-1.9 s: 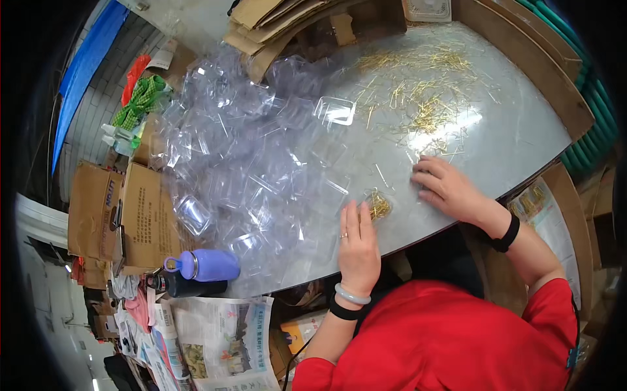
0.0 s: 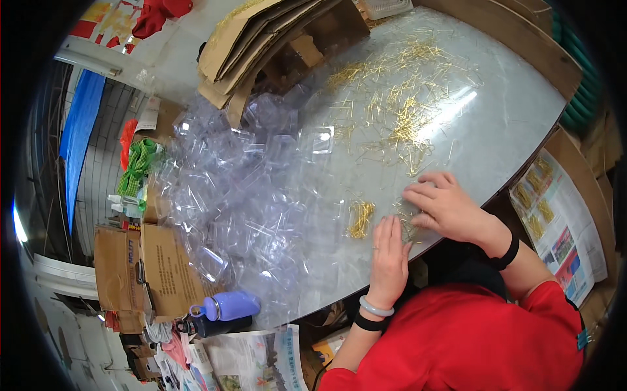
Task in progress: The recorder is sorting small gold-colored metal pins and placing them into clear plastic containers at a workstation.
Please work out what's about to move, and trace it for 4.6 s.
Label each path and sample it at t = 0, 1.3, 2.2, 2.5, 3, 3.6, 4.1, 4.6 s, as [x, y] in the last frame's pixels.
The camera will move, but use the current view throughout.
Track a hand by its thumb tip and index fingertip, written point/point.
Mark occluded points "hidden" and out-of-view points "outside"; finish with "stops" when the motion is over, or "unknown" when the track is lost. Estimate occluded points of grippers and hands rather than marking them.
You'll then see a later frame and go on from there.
small bunch of gold pins: [408, 223] [416, 223] [405, 241] [407, 233] [416, 228] stops
left hand: [408, 244]/[397, 218] [403, 243]/[404, 209] [402, 260]/[392, 235] [405, 245]/[403, 222] [416, 243]/[404, 215] [415, 245]/[402, 224] [413, 241]/[404, 216] [413, 249]/[402, 221]
right hand: [416, 222]/[407, 200] [422, 234]/[409, 204] [430, 230]/[408, 226] [430, 227]/[404, 219] [427, 235]/[409, 208] [431, 230]/[411, 216] [416, 237]/[399, 208] [504, 141]/[514, 117]

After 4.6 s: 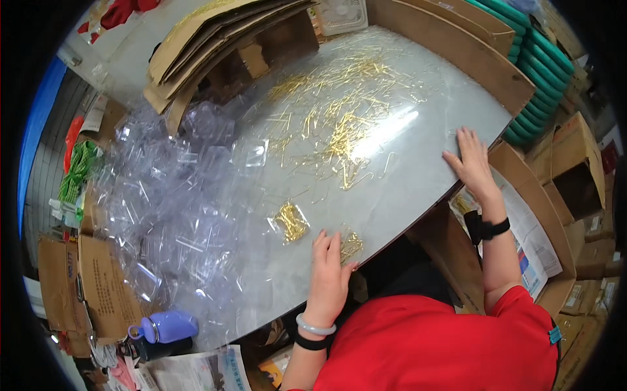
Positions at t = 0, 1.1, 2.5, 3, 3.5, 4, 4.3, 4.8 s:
clear plastic container of gold pins: [290, 222] [290, 222] [288, 217] [309, 237] [340, 314] [342, 314] [320, 275] [316, 264]
small bunch of gold pins: [350, 245] [339, 251] [340, 247] [340, 240] [333, 242] [359, 296] hidden hidden
left hand: [349, 264]/[336, 236] [337, 258]/[325, 228] [285, 231]/[300, 233] [307, 258]/[321, 256] [333, 309]/[338, 319] [337, 300]/[344, 307] [313, 265]/[319, 273] [338, 266]/[313, 244]
right hand: [444, 156]/[456, 133] [351, 262]/[344, 247] [358, 239]/[346, 234] [356, 239]/[347, 232] [349, 237]/[339, 232] [368, 286]/[351, 284] [343, 253]/[326, 249] [340, 251]/[328, 232]

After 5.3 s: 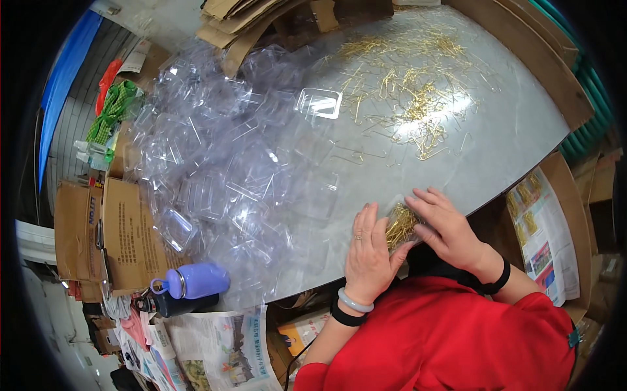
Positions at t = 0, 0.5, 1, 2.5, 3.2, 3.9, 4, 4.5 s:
clear plastic container of gold pins: [401, 224] [395, 223] [391, 224] [367, 240] [364, 226] [358, 207] stops
left hand: [406, 241]/[384, 217] [394, 238]/[380, 215] [407, 245]/[378, 215] [399, 246]/[364, 214] [377, 236]/[344, 209] [398, 241]/[384, 222] [400, 238]/[385, 218] [397, 233]/[395, 218]
right hand: [418, 225]/[412, 197] [412, 211]/[414, 205] [409, 215]/[409, 208] [402, 195]/[389, 173] [402, 197]/[389, 179] [417, 219]/[409, 209] [422, 208]/[415, 198] [426, 215]/[427, 195]

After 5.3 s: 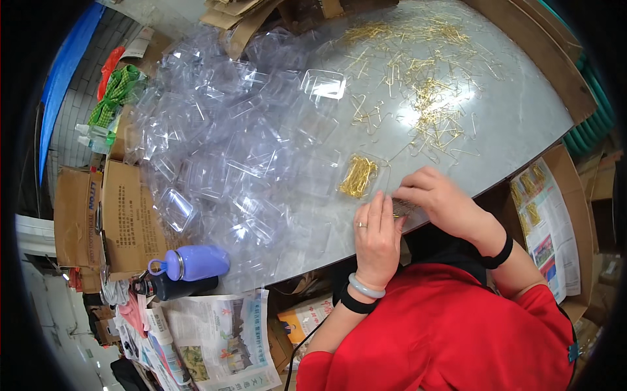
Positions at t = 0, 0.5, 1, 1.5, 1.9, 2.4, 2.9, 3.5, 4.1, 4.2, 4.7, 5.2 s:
clear plastic container of gold pins: [360, 176] [360, 176] [360, 176] [360, 176] [360, 176] [360, 176] [382, 174] [374, 198] [382, 199] stops
few gold pins: [398, 212] [395, 215] [392, 219] [392, 214] [397, 212] [410, 196] [412, 194] [387, 185] hidden hidden hidden hidden
left hand: [398, 219]/[387, 197] [397, 220]/[397, 188] [389, 225]/[377, 202] [385, 229]/[374, 208] [390, 221]/[386, 202] [336, 200]/[330, 190] [353, 194]/[351, 202] [389, 215]/[348, 181] [397, 215]/[365, 178] [397, 214]/[363, 177] [399, 212]/[371, 180] [398, 219]/[361, 176]
right hand: [413, 208]/[401, 191] [411, 205]/[408, 191] [416, 212]/[410, 206] [415, 218]/[409, 197] [414, 215]/[405, 202] [427, 200]/[427, 195] [435, 198]/[433, 197] [397, 182]/[401, 180] [415, 203]/[403, 179] [411, 197]/[400, 170] [409, 194]/[400, 172] [397, 210]/[392, 178]

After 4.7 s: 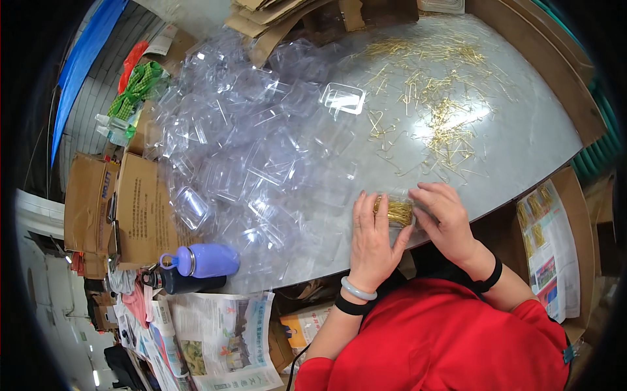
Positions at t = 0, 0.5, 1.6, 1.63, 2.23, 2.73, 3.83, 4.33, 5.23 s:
clear plastic container of gold pins: [396, 211] [393, 211] [554, 128] [556, 125] [560, 129] stops
tangled clump of gold pins: [440, 117] [440, 117] [440, 117] [440, 117] [440, 117] [417, 136] [419, 155] [435, 127] [426, 97]
left hand: [407, 227]/[383, 195] [406, 234]/[374, 191] [370, 229]/[350, 186] [371, 228]/[351, 186] [400, 234]/[384, 199] [418, 225]/[401, 189] [427, 222]/[390, 182] [432, 226]/[401, 191] [427, 228]/[398, 191]
right hand: [419, 211]/[412, 189] [406, 225]/[403, 195] [545, 142]/[550, 125] [552, 139]/[558, 123] [488, 144]/[472, 127] [437, 140]/[423, 126] [437, 146]/[434, 140] [443, 105]/[443, 101] [414, 151]/[392, 134]

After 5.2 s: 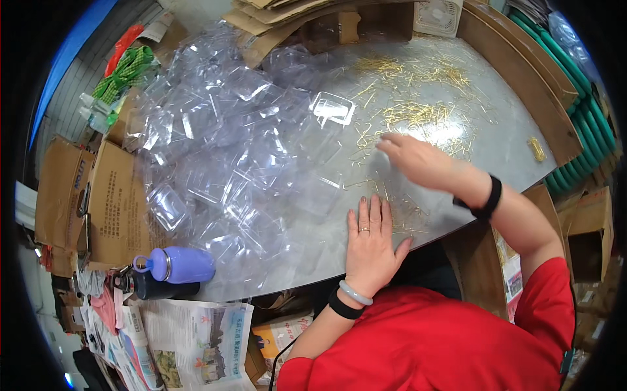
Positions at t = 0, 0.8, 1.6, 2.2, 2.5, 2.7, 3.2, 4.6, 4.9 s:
bunch of loose gold pins: [404, 210] [391, 208] [392, 211] [391, 226] [396, 218] stops
empty clear plastic container: [319, 194] [319, 194] [319, 194] [319, 194] [324, 195] [327, 195] [341, 192] stops
left hand: [410, 239]/[384, 202] [397, 242]/[369, 202] [393, 233]/[380, 201] [394, 237]/[373, 203] [400, 237]/[379, 204] [398, 237]/[373, 206] [397, 239]/[379, 204] [397, 243]/[375, 209] [398, 242]/[376, 208]
right hand: [401, 164]/[380, 146] [418, 227]/[404, 200] [370, 183]/[373, 164] [404, 223]/[383, 214] [373, 184]/[352, 181] [378, 191]/[358, 188] [425, 221]/[402, 202] [397, 198]/[379, 193] [389, 197]/[373, 193]

